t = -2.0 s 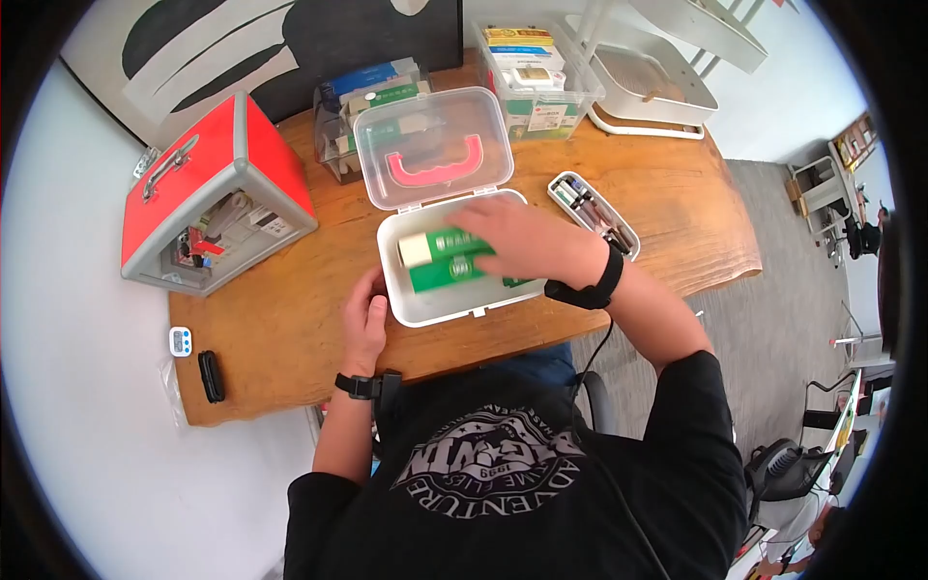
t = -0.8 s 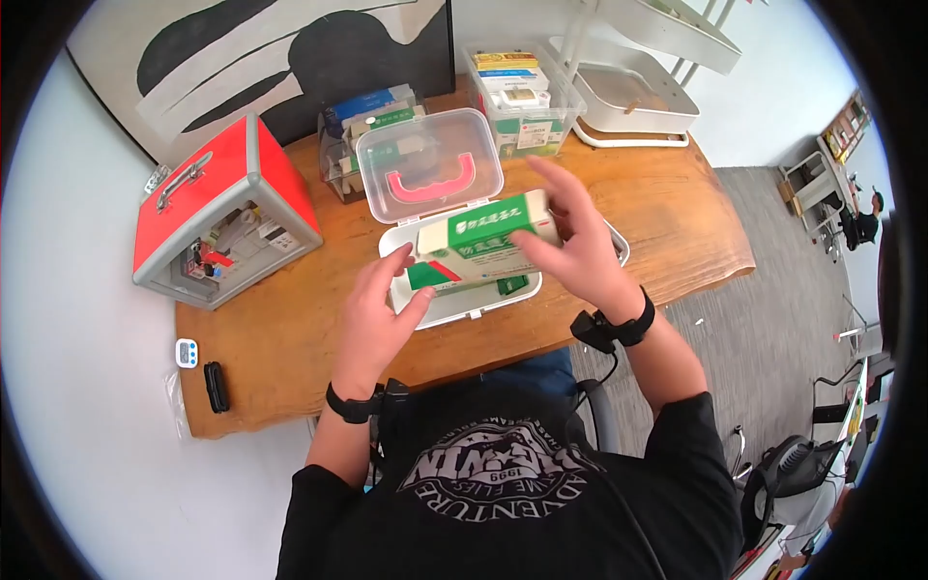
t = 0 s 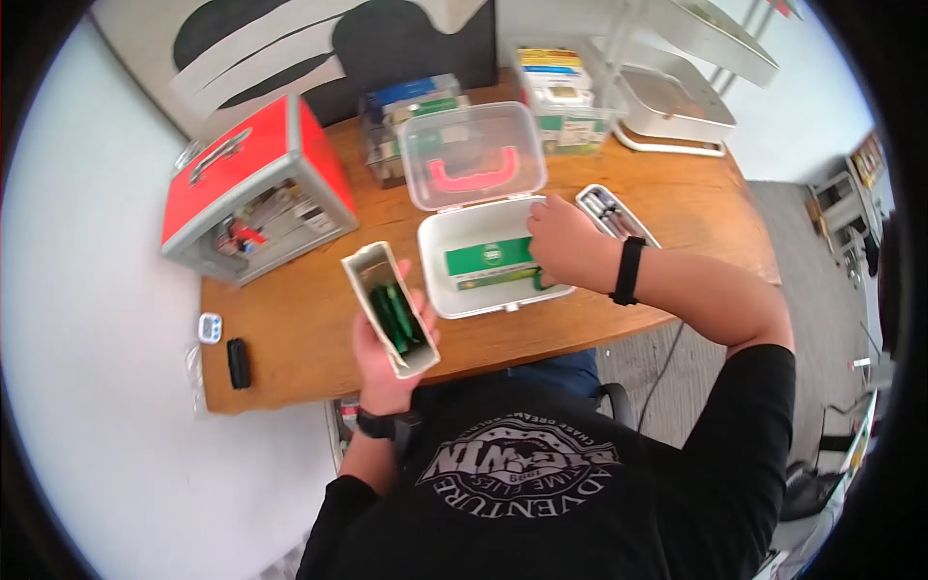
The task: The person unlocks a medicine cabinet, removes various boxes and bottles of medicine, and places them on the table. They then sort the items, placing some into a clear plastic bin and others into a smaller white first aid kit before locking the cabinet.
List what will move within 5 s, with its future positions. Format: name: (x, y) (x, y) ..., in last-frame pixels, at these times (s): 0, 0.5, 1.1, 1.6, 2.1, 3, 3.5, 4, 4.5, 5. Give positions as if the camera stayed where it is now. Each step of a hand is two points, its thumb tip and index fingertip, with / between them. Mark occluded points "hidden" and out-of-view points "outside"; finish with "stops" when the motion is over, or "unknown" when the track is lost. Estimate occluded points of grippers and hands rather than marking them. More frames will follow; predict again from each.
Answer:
cream and green medicine box: (390, 309) (406, 325) (446, 284) (455, 294) (450, 300) (576, 297) (702, 238) (685, 235) stops
green and white 999 medicine box: (492, 262) (492, 262) (492, 262) (492, 262) (492, 262) (492, 262) (530, 252) (618, 248) (666, 284) (607, 268)
green medicine sachets: (541, 278) (548, 267) (616, 257) (542, 299) (556, 301) (656, 312) (688, 286) (705, 271) stops
left hand: (366, 297)/(405, 263) (358, 290)/(395, 250) (385, 266)/(407, 227) (408, 276)/(422, 232) (410, 270)/(428, 231) (492, 300)/(499, 263) (486, 282)/(492, 240) (531, 283)/(566, 248) (549, 324)/(562, 274) (513, 314)/(520, 293)
right hand: (547, 277)/(549, 255) (553, 255)/(555, 249) (648, 262)/(657, 214) (574, 318)/(574, 279) (597, 321)/(612, 287) (618, 315)/(664, 256) (724, 258)/(724, 248) (674, 300)/(683, 253) (660, 311)/(679, 288) (597, 308)/(629, 266)

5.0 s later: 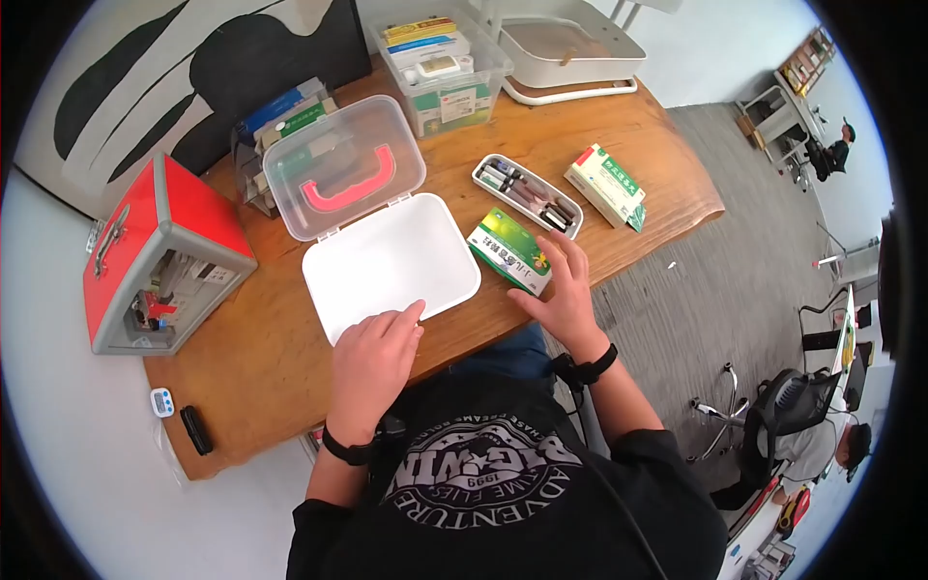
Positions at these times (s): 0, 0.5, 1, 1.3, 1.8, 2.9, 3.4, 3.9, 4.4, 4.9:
cream and green medicine box: (605, 186) (605, 186) (605, 186) (605, 186) (605, 186) (605, 186) (606, 183) (605, 179) (602, 179) (490, 223)
green and white 999 medicine box: (513, 251) (517, 233) (390, 272) (395, 273) (387, 274) (395, 278) stops
left hand: (415, 330)/(417, 306) (365, 352)/(310, 312) (373, 348)/(329, 305) (372, 351)/(330, 305) (371, 355)/(332, 306) (372, 350)/(337, 313) stops
right hand: (515, 293)/(540, 240) (509, 267)/(525, 225) (385, 300)/(372, 243) (379, 303)/(371, 240) (398, 309)/(335, 263) (622, 233)/(646, 184) (638, 218)/(644, 209) (629, 178)/(646, 170) (613, 215)/(626, 166) (529, 254)/(493, 161)

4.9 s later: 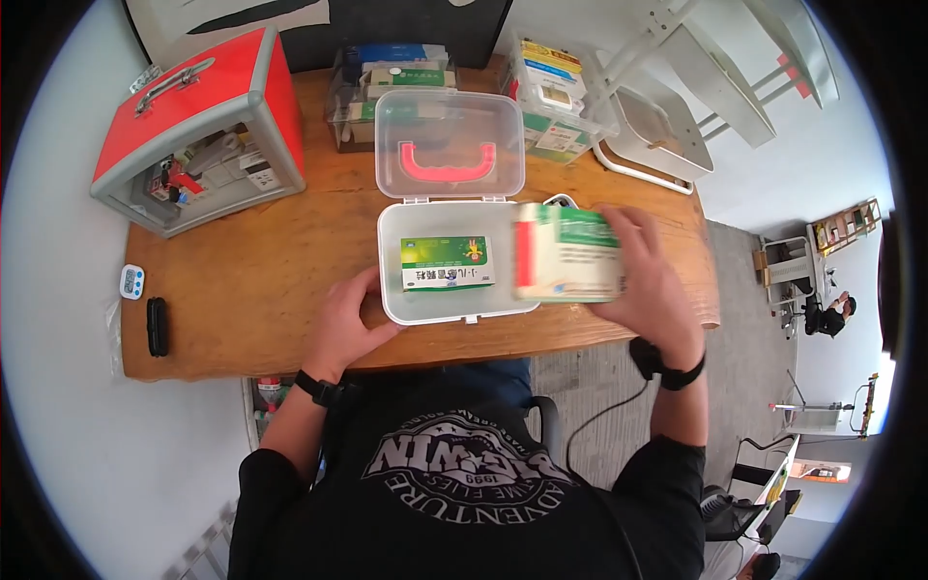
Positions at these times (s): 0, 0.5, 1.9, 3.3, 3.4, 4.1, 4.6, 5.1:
cream and green medicine box: (571, 254) (441, 256) (463, 306) (491, 301) (492, 308) (476, 310) (464, 282) (464, 282)
green and white 999 medicine box: (447, 262) hidden hidden (603, 236) (591, 249) (528, 263) (460, 300) (466, 319)
white first aid kit with clear lid and pink handle: (457, 254) (457, 254) (457, 254) (457, 254) (457, 254) (457, 254) (468, 289) (471, 290)
left hand: (402, 320)/(381, 270) (399, 318)/(377, 267) (478, 306)/(471, 264) (489, 331)/(497, 299) (489, 334)/(490, 293) (476, 345)/(472, 324) (437, 340)/(421, 283) (421, 359)/(427, 297)
right hand: (596, 293)/(607, 207) (571, 242)/(596, 204) unknown

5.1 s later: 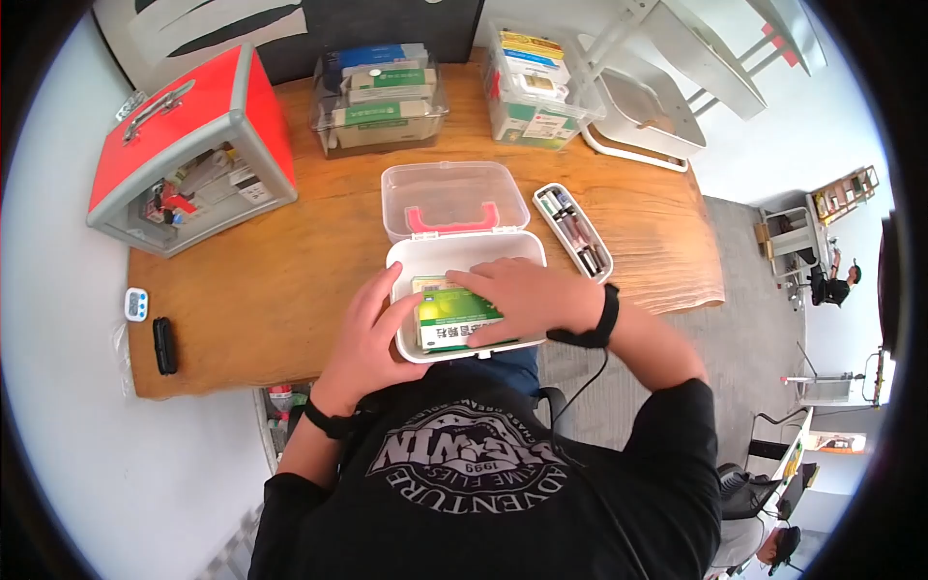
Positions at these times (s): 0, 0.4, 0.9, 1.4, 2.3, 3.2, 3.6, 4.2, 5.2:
green and white 999 medicine box: (464, 315) (470, 313) (470, 313) (470, 313) (470, 313) (470, 313) (470, 313) (498, 231) (615, 220)
white first aid kit with clear lid and pink handle: (467, 286) (469, 287) (467, 285) (467, 285) (467, 285) (473, 277) (467, 283) (502, 207) (624, 210)
white tray of small vials: (573, 232) (573, 232) (579, 221) (456, 262) (464, 262) (485, 264) (485, 264) (521, 189) (637, 191)
left hand: (421, 357)/(421, 296) (425, 358)/(427, 301) (442, 365)/(446, 323) (403, 303)/(370, 243) (416, 297)/(403, 244) (414, 181)/(420, 154) (287, 253)/(312, 226) (464, 233)/(441, 172) (613, 217)/(595, 162)
right hand: (478, 349)/(454, 282) (574, 248)/(601, 214) (585, 256)/(620, 212) (496, 289)/(482, 225) (496, 290)/(481, 223) (600, 244)/(580, 220) (609, 296)/(578, 274) (573, 236)/(569, 205) (671, 237)/(654, 218)

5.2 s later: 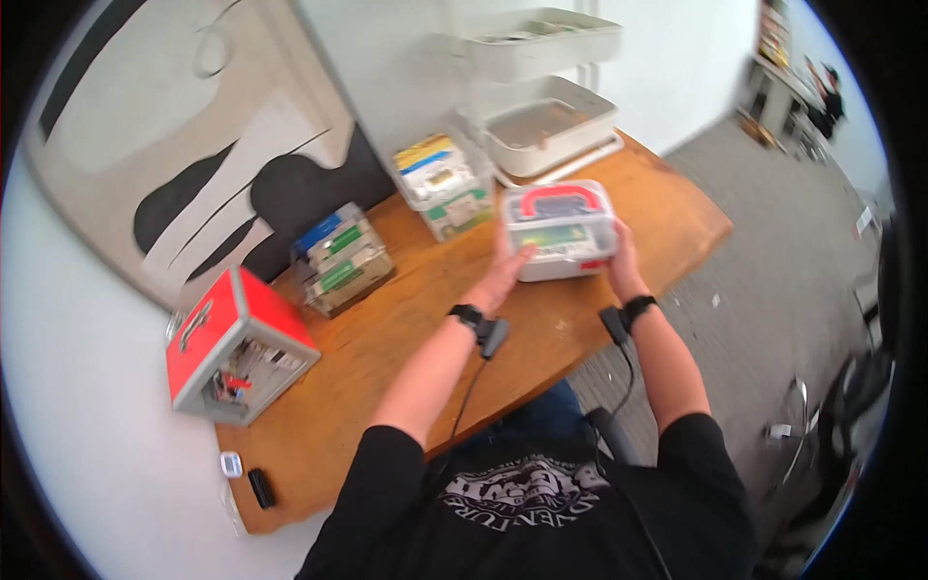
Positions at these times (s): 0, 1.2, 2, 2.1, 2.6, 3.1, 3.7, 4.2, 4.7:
white first aid kit with clear lid and pink handle: (558, 229) (578, 204) stops
small cabinet keys: hidden (231, 385) (231, 383) (229, 383) (302, 454) (310, 454) (341, 417) stops
left hand: (536, 245)/(509, 210) (221, 396)/(221, 393) (219, 377)/(231, 386) (222, 376)/(232, 381) (289, 457)/(289, 451) (273, 483)/(278, 480) (324, 463)/(327, 456) (329, 464)/(333, 457) (296, 482)/(303, 482)
right hand: (615, 218)/(595, 213) (649, 216)/(647, 209) (651, 211)/(660, 202) (657, 210)/(663, 205) (657, 253)/(653, 247) (472, 334)/(471, 332) (377, 371)/(371, 348) (378, 359)/(375, 345) (356, 301)/(355, 291)

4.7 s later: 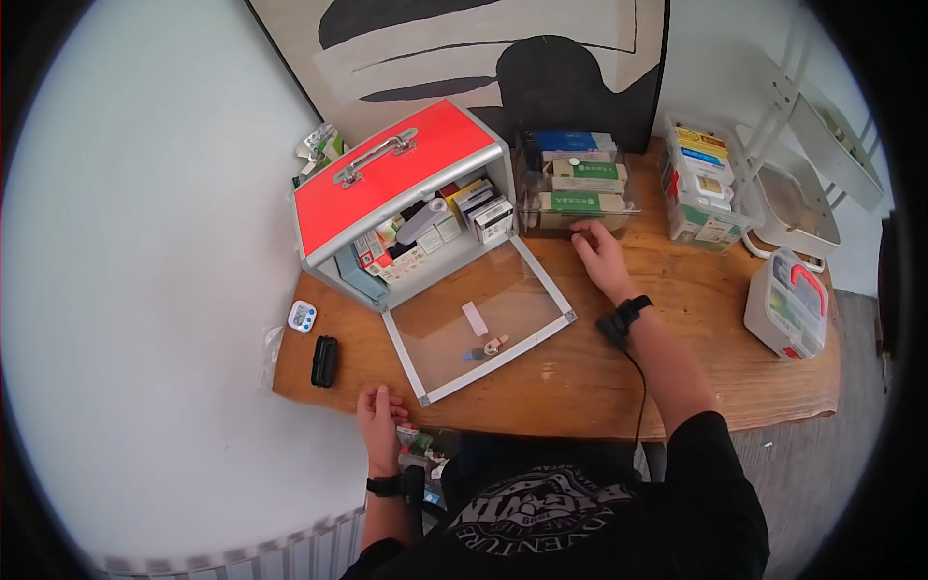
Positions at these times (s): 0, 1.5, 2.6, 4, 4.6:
bunch of small white and blue medicine boxes: (490, 217) (491, 214) (547, 360) (664, 281) (664, 281)
left hand: (380, 387)/(385, 387) (492, 228)/(474, 199) (537, 388)/(523, 340) (403, 266)/(368, 242) (395, 250)/(378, 238)
right hand: (573, 242)/(574, 229) (594, 263)/(592, 264) (596, 375)/(600, 304) (689, 341)/(702, 321) (689, 340)/(699, 320)

